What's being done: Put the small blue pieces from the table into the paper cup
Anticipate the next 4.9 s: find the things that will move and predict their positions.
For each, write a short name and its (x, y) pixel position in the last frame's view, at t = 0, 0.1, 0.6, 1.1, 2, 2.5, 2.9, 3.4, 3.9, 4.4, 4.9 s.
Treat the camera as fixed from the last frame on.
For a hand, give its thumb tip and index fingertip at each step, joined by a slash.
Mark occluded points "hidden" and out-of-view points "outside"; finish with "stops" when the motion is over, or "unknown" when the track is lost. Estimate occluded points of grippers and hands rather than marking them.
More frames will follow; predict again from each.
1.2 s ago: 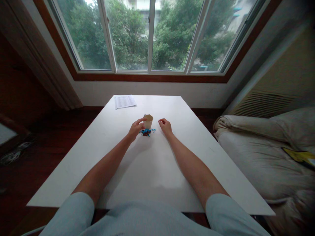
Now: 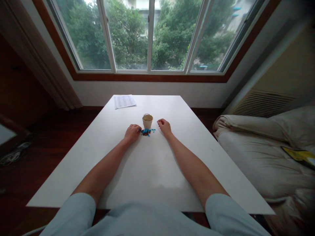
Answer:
small blue piece: hidden hidden hidden hidden (152, 130) (154, 126) (155, 120) (151, 116) hidden hidden hidden
small blue piece: hidden hidden hidden hidden hidden (140, 132) (140, 131) (141, 129) (143, 127) (146, 122) hidden
left hand: (138, 131)/(142, 130) (139, 131)/(142, 131) (138, 132)/(141, 131) (140, 132)/(141, 131) (141, 133)/(141, 132) (140, 132)/(141, 133) (139, 131)/(141, 131) (140, 131)/(140, 130) (141, 129)/(143, 129) (145, 124)/(147, 121) (146, 121)/(148, 118)
right hand: (158, 122)/(158, 123) (159, 122)/(158, 123) (158, 123)/(158, 123) (155, 127)/(154, 127) (153, 132)/(150, 132) (156, 126)/(155, 126) (156, 121)/(155, 119) (154, 119)/(152, 116) (160, 121)/(158, 119) (158, 122)/(156, 122) (158, 123)/(156, 122)

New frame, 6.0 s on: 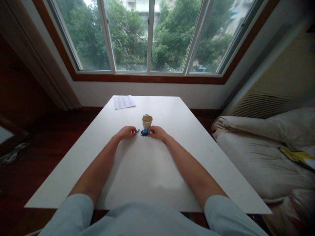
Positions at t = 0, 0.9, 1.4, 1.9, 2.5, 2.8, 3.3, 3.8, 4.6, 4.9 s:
small blue piece: (149, 132) (150, 129) (152, 126) (152, 119) hidden hidden hidden hidden hidden hidden
small blue piece: hidden (138, 132) (140, 131) (140, 131) (141, 130) (143, 127) (147, 121) hidden hidden hidden
left hand: (135, 134)/(137, 134) (136, 133)/(138, 132) (139, 132)/(141, 132) (138, 132)/(140, 132) (140, 132)/(142, 131) (140, 129)/(143, 127) (144, 125)/(147, 120) (144, 124)/(146, 119) (136, 127)/(138, 125) (135, 130)/(138, 130)
right hand: (151, 135)/(149, 134) (151, 132)/(150, 131) (153, 126)/(153, 125) (155, 120)/(154, 118) (155, 120)/(152, 118) (158, 120)/(155, 119) (159, 121)/(157, 120) (159, 121)/(157, 121) (151, 129)/(149, 130) (151, 133)/(148, 133)

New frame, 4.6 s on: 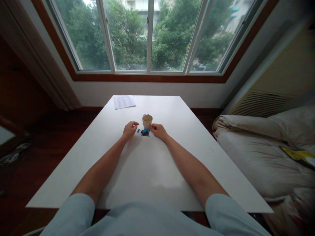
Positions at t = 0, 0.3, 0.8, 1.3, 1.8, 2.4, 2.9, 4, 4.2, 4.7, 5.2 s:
small blue piece: hidden hidden (148, 131) (151, 126) (156, 121) (151, 116) hidden hidden hidden hidden hidden
small blue piece: hidden hidden hidden hidden (138, 131) (139, 130) (140, 127) (143, 123) (146, 120) hidden hidden
left hand: (136, 126)/(139, 125) (136, 130)/(139, 130) (136, 131)/(139, 130) (136, 131)/(138, 131) (137, 132)/(139, 132) (138, 131)/(139, 131) (137, 130)/(141, 129) (144, 125)/(144, 125) (144, 125)/(145, 121) (142, 124)/(143, 119) (137, 131)/(143, 129)
right hand: (152, 129)/(149, 129) (151, 133)/(148, 132) (149, 134)/(148, 133) (151, 129)/(152, 128) (158, 121)/(157, 120) (153, 119)/(151, 115) (160, 119)/(158, 118) (156, 123)/(155, 122) (156, 123)/(155, 122) (156, 124)/(154, 124) (150, 132)/(146, 131)

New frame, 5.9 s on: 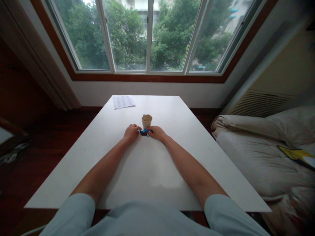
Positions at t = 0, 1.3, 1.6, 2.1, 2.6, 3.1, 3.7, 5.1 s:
small blue piece: (149, 132) (150, 127) (151, 125) (155, 121) (153, 117) hidden hidden hidden
right hand: (149, 133)/(147, 132) (151, 128)/(150, 127) (152, 127)/(152, 126) (157, 122)/(156, 121) (154, 121)/(152, 117) (157, 121)/(155, 117) (153, 125)/(151, 125) (150, 128)/(148, 128)

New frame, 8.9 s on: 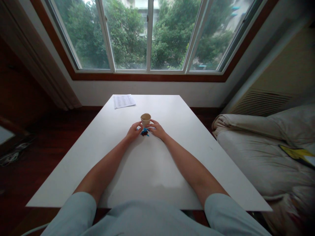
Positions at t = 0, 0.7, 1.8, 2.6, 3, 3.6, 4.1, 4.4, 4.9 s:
left hand: (142, 128)/(143, 128) (142, 129)/(142, 129) (140, 126)/(140, 126) (142, 121)/(143, 120) (143, 121)/(144, 121) (143, 134)/(144, 134) stops
right hand: (149, 128)/(146, 127) (149, 129)/(146, 130) (153, 128)/(151, 130) (153, 127)/(151, 128) (157, 125)/(155, 125) (152, 133)/(150, 132) (153, 132)/(151, 132) (152, 133)/(150, 132) (151, 135)/(150, 133)

